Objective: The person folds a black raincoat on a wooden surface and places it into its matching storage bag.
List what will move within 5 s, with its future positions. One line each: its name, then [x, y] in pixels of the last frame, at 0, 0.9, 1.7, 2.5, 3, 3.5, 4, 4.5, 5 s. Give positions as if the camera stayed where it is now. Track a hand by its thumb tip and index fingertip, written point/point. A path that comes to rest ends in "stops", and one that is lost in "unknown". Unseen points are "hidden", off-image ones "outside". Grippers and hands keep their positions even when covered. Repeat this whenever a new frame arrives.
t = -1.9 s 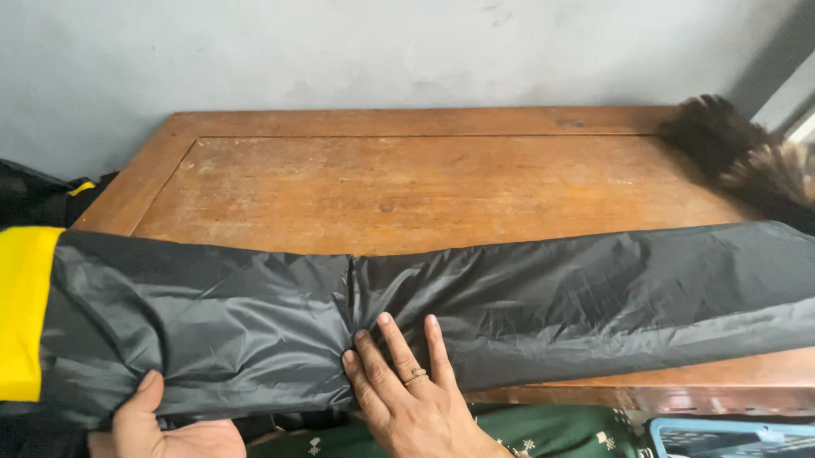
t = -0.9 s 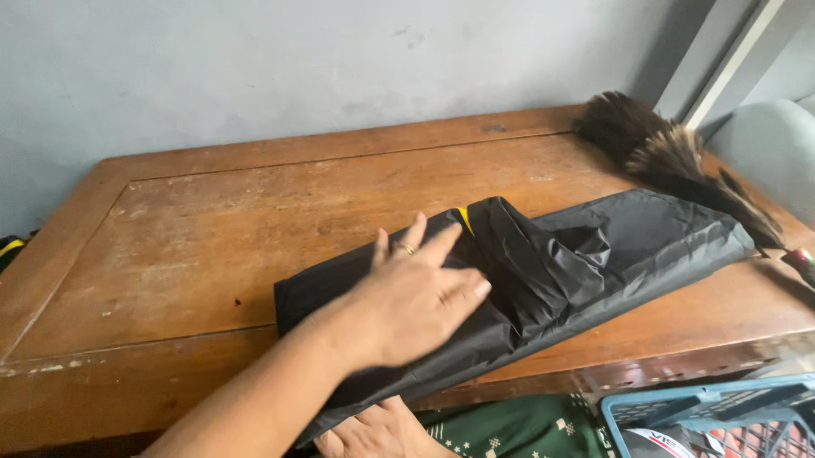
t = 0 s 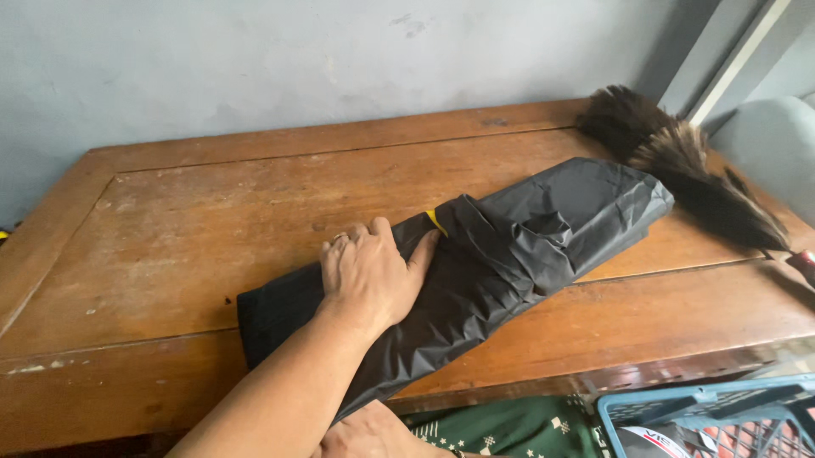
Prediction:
black raincoat with yellow stripe: [452, 280] [457, 274] [476, 270] [470, 268] [469, 266] [469, 268] [473, 270] [463, 258] [478, 243]
left hand: [436, 241]/[384, 252] [440, 234]/[427, 198] [505, 326]/[466, 211] [507, 324]/[468, 205] [510, 316]/[451, 202] [506, 313]/[474, 210] [510, 306]/[468, 231] [507, 300]/[472, 231] [496, 289]/[471, 219]
right hand: [314, 440]/[325, 441] [644, 280]/[619, 238] [578, 236]/[610, 267] [565, 251]/[575, 243] [458, 198]/[504, 208] [574, 131]/[560, 116] [476, 241]/[476, 207] [441, 264]/[428, 228] [467, 344]/[453, 270]

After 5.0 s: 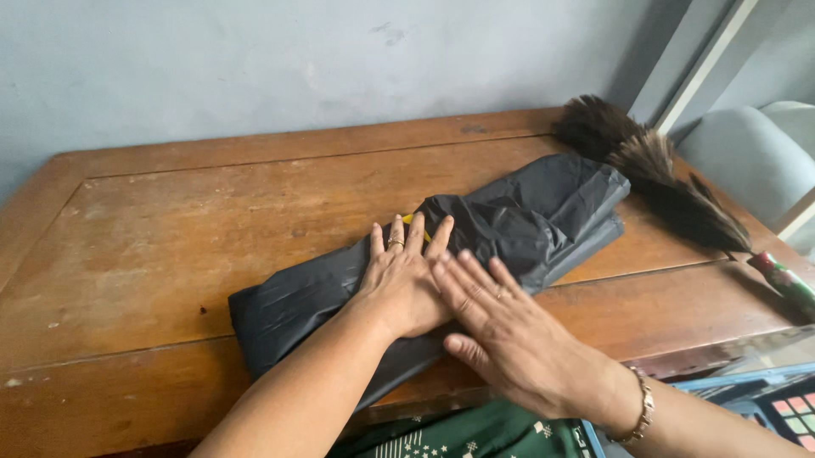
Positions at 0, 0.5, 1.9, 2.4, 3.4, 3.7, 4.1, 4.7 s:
black raincoat with yellow stripe: [458, 248] [454, 265] [454, 266] [458, 267] [473, 230] [482, 247] [439, 316] [437, 351]
left hand: [476, 294]/[451, 225] [494, 309]/[438, 212] [494, 297]/[448, 232] [491, 298]/[448, 231] [530, 242]/[456, 233] [527, 276]/[457, 240] [427, 359]/[434, 293] [443, 400]/[441, 340]
right hand: [448, 349]/[434, 276] [443, 211]/[419, 184] [454, 149]/[464, 169] [555, 232]/[563, 197] [564, 209]/[575, 214] [572, 237]/[578, 218] unknown

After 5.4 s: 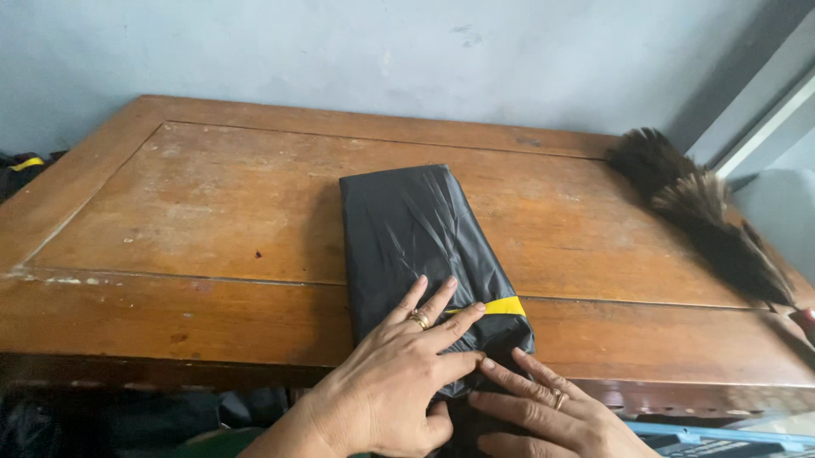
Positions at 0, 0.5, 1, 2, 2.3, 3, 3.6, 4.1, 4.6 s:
black raincoat with yellow stripe: [456, 299] [439, 319] [428, 348] [448, 338] [451, 324] [446, 334] [454, 336] [458, 331] [461, 313]
left hand: [441, 421]/[483, 373] [451, 423]/[454, 403] outside/[408, 436] [382, 418]/[403, 400] [405, 424]/[395, 393] [401, 439]/[400, 431] [418, 454]/[443, 406] [427, 441]/[438, 437] [452, 408]/[387, 420]
right hand: outside/[477, 446] [509, 455]/[487, 454] outside/[482, 452] [563, 422]/[539, 387] [570, 408]/[549, 327] [674, 441]/[587, 403] unknown

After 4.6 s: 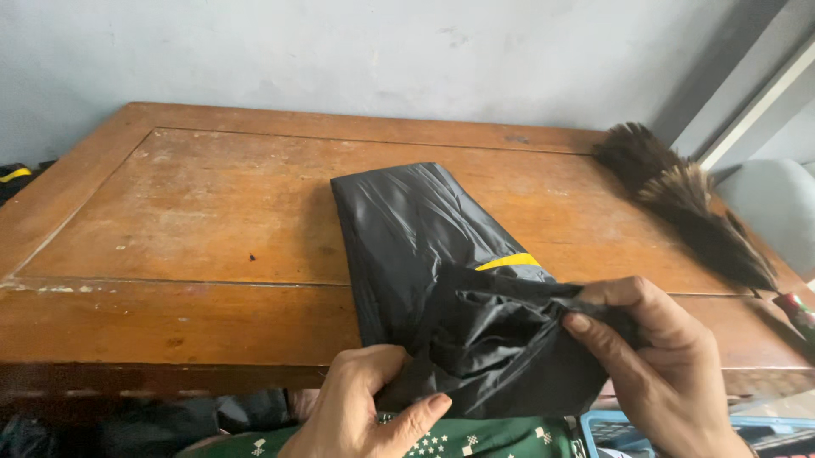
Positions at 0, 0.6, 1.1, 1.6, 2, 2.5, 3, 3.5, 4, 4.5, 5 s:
black raincoat with yellow stripe: [452, 305] [436, 296] [430, 301] [424, 311] [421, 312] [421, 299] [411, 290] [411, 291] [394, 287] [400, 292] [403, 310]
left hand: [445, 398]/[383, 413] [381, 349]/[371, 390] [367, 364]/[373, 349] [390, 388]/[316, 312] [375, 409]/[378, 343] [390, 377]/[372, 382] [348, 303]/[326, 358] [344, 280]/[312, 333] [351, 265]/[393, 288] [370, 269]/[363, 295] [364, 292]/[386, 314]
right hand: [572, 329]/[581, 322] [540, 435]/[491, 269] [509, 441]/[549, 291] [508, 342]/[466, 319] [492, 420]/[511, 342] [502, 379]/[501, 311] [474, 299]/[524, 331] [493, 438]/[467, 383] [470, 385]/[433, 344] [464, 402]/[446, 307] [504, 362]/[458, 341]

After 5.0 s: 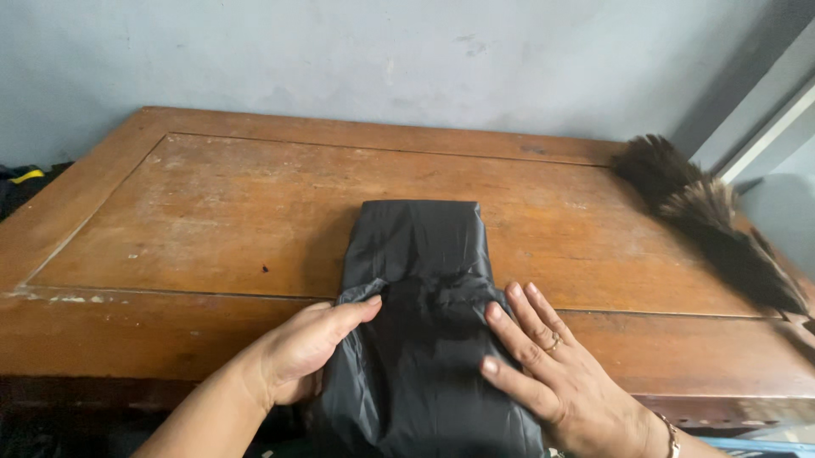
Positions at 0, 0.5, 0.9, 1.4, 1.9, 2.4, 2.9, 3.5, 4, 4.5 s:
black raincoat with yellow stripe: [423, 331] [419, 336] [416, 343] [434, 346] [449, 341] [454, 343] [480, 331] [490, 305] [471, 291] [471, 287]
left hand: [382, 311]/[402, 332] [371, 293]/[401, 336] [371, 310]/[393, 337] [303, 350]/[335, 261] [389, 406]/[400, 386] [381, 426]/[405, 389] [397, 362]/[389, 347] [455, 355]/[403, 356] [419, 260]/[389, 338] [418, 257]/[396, 308]
right hand: [529, 390]/[483, 368] [516, 439]/[462, 378] [495, 395]/[449, 357] [556, 454]/[474, 379] [530, 442]/[499, 414] [541, 416]/[506, 394] [558, 395]/[559, 346] [582, 317]/[608, 222] [503, 233]/[513, 256] [479, 224]/[477, 245]

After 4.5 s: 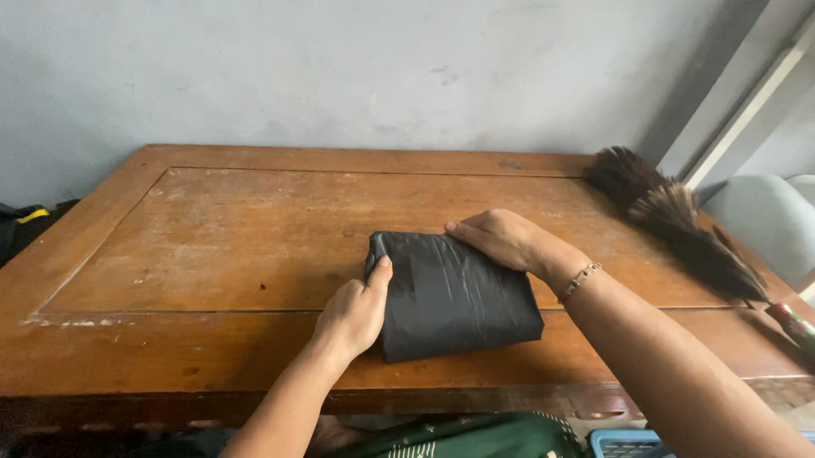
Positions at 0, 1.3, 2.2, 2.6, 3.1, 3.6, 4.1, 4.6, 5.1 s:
black raincoat with yellow stripe: [452, 295] [435, 300] [450, 294] [441, 289] [448, 309] [456, 311] [446, 316] [440, 315] [438, 317]
left hand: [399, 268]/[384, 319] [429, 248]/[407, 255] [440, 277]/[429, 235] [417, 311]/[422, 306] [415, 354]/[434, 322] [487, 332]/[457, 266] [456, 350]/[447, 270] [461, 359]/[432, 271] [451, 337]/[437, 277]
right hand: [456, 237]/[457, 257] [433, 229]/[462, 254] [469, 293]/[465, 264] [490, 311]/[477, 309] [485, 368]/[474, 345] [503, 382]/[477, 349] [429, 348]/[465, 273] [434, 348]/[465, 282] [438, 333]/[473, 279]

